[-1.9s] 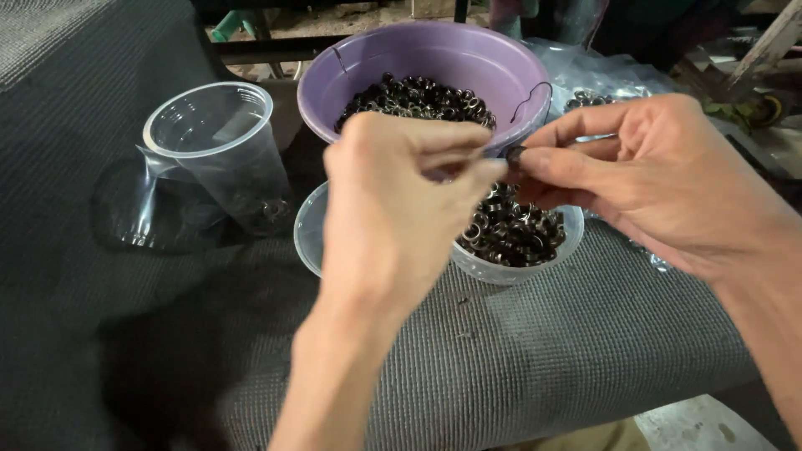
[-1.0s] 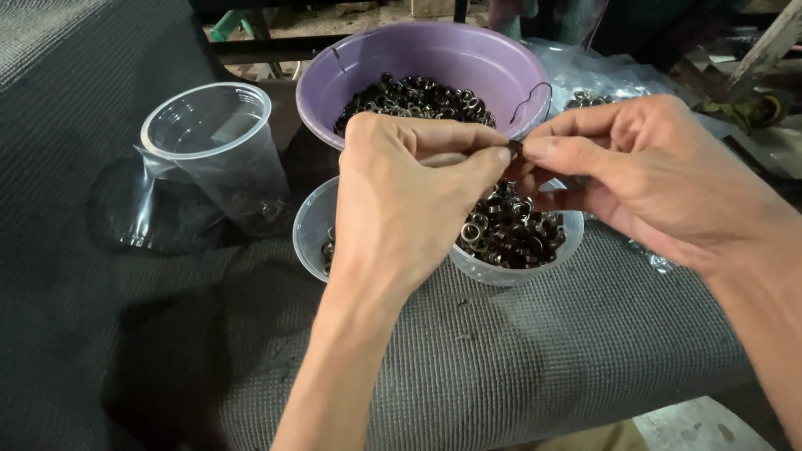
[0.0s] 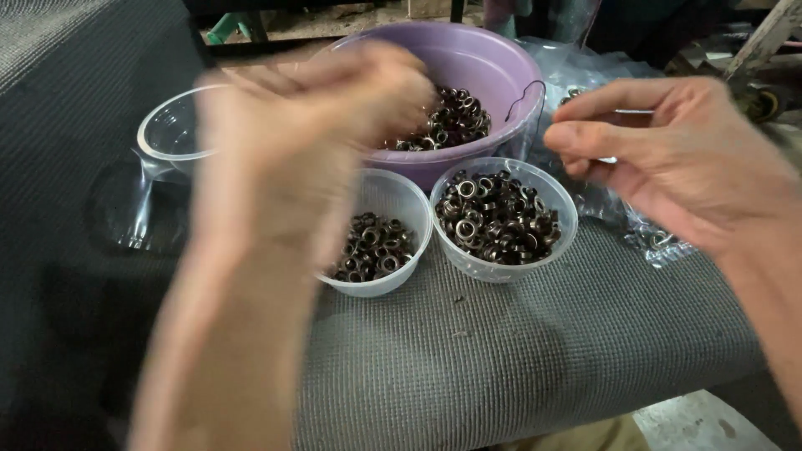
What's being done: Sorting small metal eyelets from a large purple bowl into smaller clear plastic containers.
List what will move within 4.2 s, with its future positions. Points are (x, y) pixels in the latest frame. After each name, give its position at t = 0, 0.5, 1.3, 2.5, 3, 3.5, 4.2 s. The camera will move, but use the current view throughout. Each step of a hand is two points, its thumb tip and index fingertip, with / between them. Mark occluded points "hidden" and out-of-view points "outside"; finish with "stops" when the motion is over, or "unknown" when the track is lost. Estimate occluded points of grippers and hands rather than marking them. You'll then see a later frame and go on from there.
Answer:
small cluster of dark metal eyelets: hidden hidden hidden (538, 163) (539, 158) (501, 168) hidden
left hand: (424, 81)/(416, 65) (212, 103)/(203, 94) (286, 53)/(272, 29) (473, 187)/(490, 165) (502, 179)/(510, 156) (503, 177)/(505, 183) (503, 139)/(511, 121)
right hand: (556, 140)/(552, 120) (545, 166)/(533, 151) (490, 217)/(484, 199) (525, 180)/(511, 157) (526, 174)/(520, 145) (509, 181)/(515, 155) (533, 134)/(513, 79)

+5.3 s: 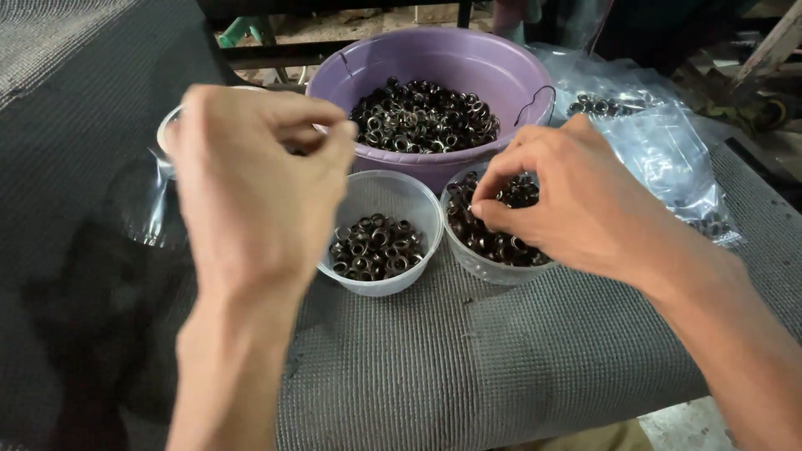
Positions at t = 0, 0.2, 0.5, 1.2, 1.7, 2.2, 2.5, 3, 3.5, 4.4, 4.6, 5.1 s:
dark metal eyelet: hidden hidden hidden hidden hidden (527, 189) (521, 160) hidden hidden hidden hidden hidden
left hand: (361, 126)/(357, 123) (440, 140)/(443, 122) (522, 168)/(519, 155) (482, 179)/(485, 167) (491, 216)/(503, 180) (507, 203)/(525, 184) (512, 171)/(515, 150) (474, 217)/(474, 193) (505, 185)/(524, 168) (486, 186)/(504, 181) (486, 185)/(506, 176) (516, 168)/(520, 153)
right hand: (468, 218)/(481, 220) (493, 196)/(493, 199) (517, 171)/(506, 174) (508, 230)/(499, 217) (525, 190)/(537, 192) (535, 207)/(523, 186) (521, 177)/(518, 162) (554, 239)/(556, 197) (546, 195)/(535, 182) (532, 207)/(542, 213) (521, 221)/(513, 199) (540, 181)/(532, 174)

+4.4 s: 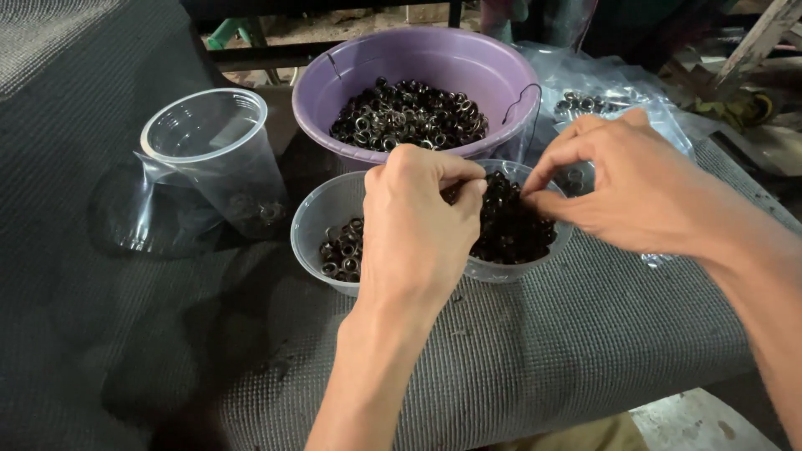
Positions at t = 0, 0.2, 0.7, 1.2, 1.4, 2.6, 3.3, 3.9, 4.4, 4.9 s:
dark metal eyelet: hidden hidden hidden hidden hidden hidden hidden hidden (547, 179) (541, 150)
left hand: (472, 183)/(490, 178) (471, 182)/(492, 173) (500, 165)/(504, 150) (519, 175)/(516, 158) (507, 172)/(510, 158) (495, 171)/(493, 139) (488, 210)/(507, 181) (487, 205)/(497, 225) (492, 174)/(502, 159) (546, 162)/(544, 148)
right hand: (519, 204)/(529, 210) (508, 218)/(501, 196) (525, 178)/(517, 171) (525, 177)/(517, 159) (520, 169)/(509, 150) (523, 164)/(511, 147) (560, 216)/(549, 201) (538, 229)/(538, 226) (552, 177)/(552, 199) (540, 157)/(524, 167)

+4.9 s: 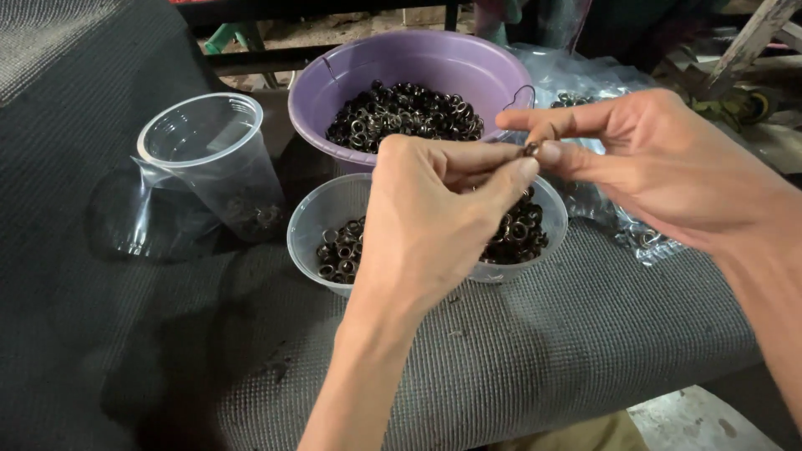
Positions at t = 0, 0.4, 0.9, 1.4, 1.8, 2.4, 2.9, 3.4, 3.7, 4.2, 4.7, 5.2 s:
left hand: (536, 163)/(534, 148) (462, 187)/(436, 236) (458, 175)/(473, 180) (335, 80)/(344, 71) (235, 122)/(212, 129) (368, 145)/(365, 137) (439, 216)/(463, 212) (479, 175)/(482, 185) (449, 223)/(463, 213) (451, 209)/(467, 212) (417, 203)/(426, 198) (432, 218)/(442, 202)
right hand: (531, 157)/(516, 167) (533, 202)/(527, 187) (532, 201)/(531, 214) (560, 175)/(547, 154) (507, 237)/(503, 230) (490, 223)/(492, 230) (472, 245)/(471, 226) (475, 161)/(477, 158) (510, 214)/(509, 223) (481, 210)/(493, 222) (468, 220)/(462, 205) (503, 199)/(497, 202)

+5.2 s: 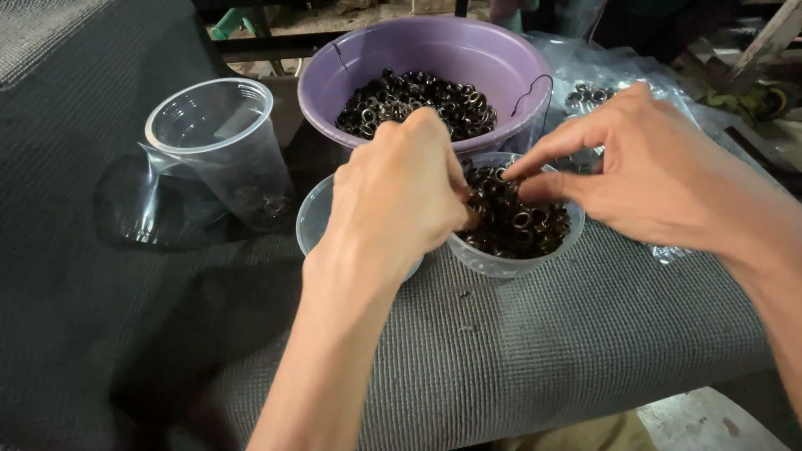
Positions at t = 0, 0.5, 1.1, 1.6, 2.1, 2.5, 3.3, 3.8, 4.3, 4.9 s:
dark metal eyelet: hidden hidden (516, 183) (516, 170) (534, 164) hidden hidden hidden hidden hidden
dark metal eyelet: hidden hidden hidden hidden hidden hidden hidden (468, 190) (499, 171) (503, 156)
left hand: (445, 213)/(456, 197) (466, 179)/(470, 196) (460, 150)/(456, 140) (508, 177)/(509, 173) (490, 192)/(492, 187) (434, 201)/(441, 179) (445, 205)/(449, 234) (437, 202)/(451, 194) (490, 179)/(498, 184) (512, 169)/(504, 162)
right hand: (520, 194)/(512, 197) (478, 247)/(459, 227) (514, 196)/(515, 206) (514, 194)/(521, 175) (538, 172)/(529, 156) (487, 196)/(481, 162) (489, 180)/(480, 182) (477, 199)/(482, 197) (503, 180)/(501, 187) (509, 158)/(496, 144)

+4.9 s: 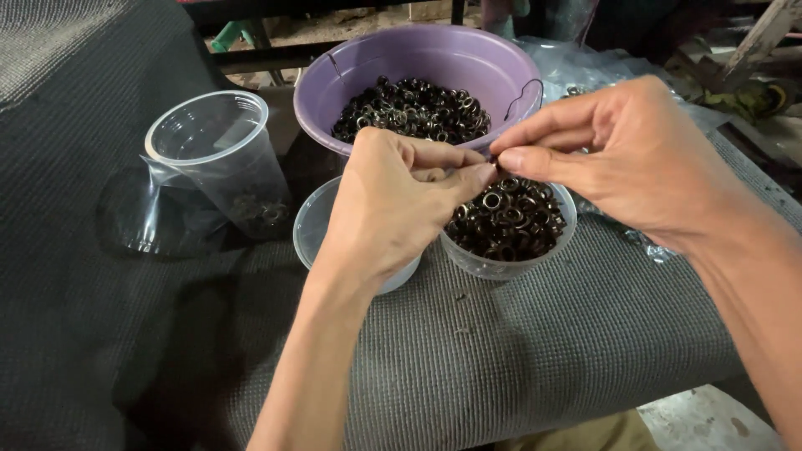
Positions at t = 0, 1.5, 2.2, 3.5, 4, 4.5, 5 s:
bunch of dark metal eyelets: hidden hidden hidden hidden (432, 70) (434, 59) (435, 38)
dark metal eyelet: hidden hidden hidden hidden (383, 75) (409, 67) (404, 47)
left hand: (500, 173)/(493, 166) (471, 237)/(457, 223) (491, 169)/(500, 156) (380, 104)/(384, 105) (386, 86)/(393, 85) (384, 75)/(398, 77) (408, 51)/(404, 48)
right hand: (498, 162)/(485, 148) (515, 219)/(524, 236) (509, 186)/(516, 189) (408, 109)/(404, 118) (435, 70)/(419, 76) (437, 60)/(428, 66) (436, 37)/(429, 45)

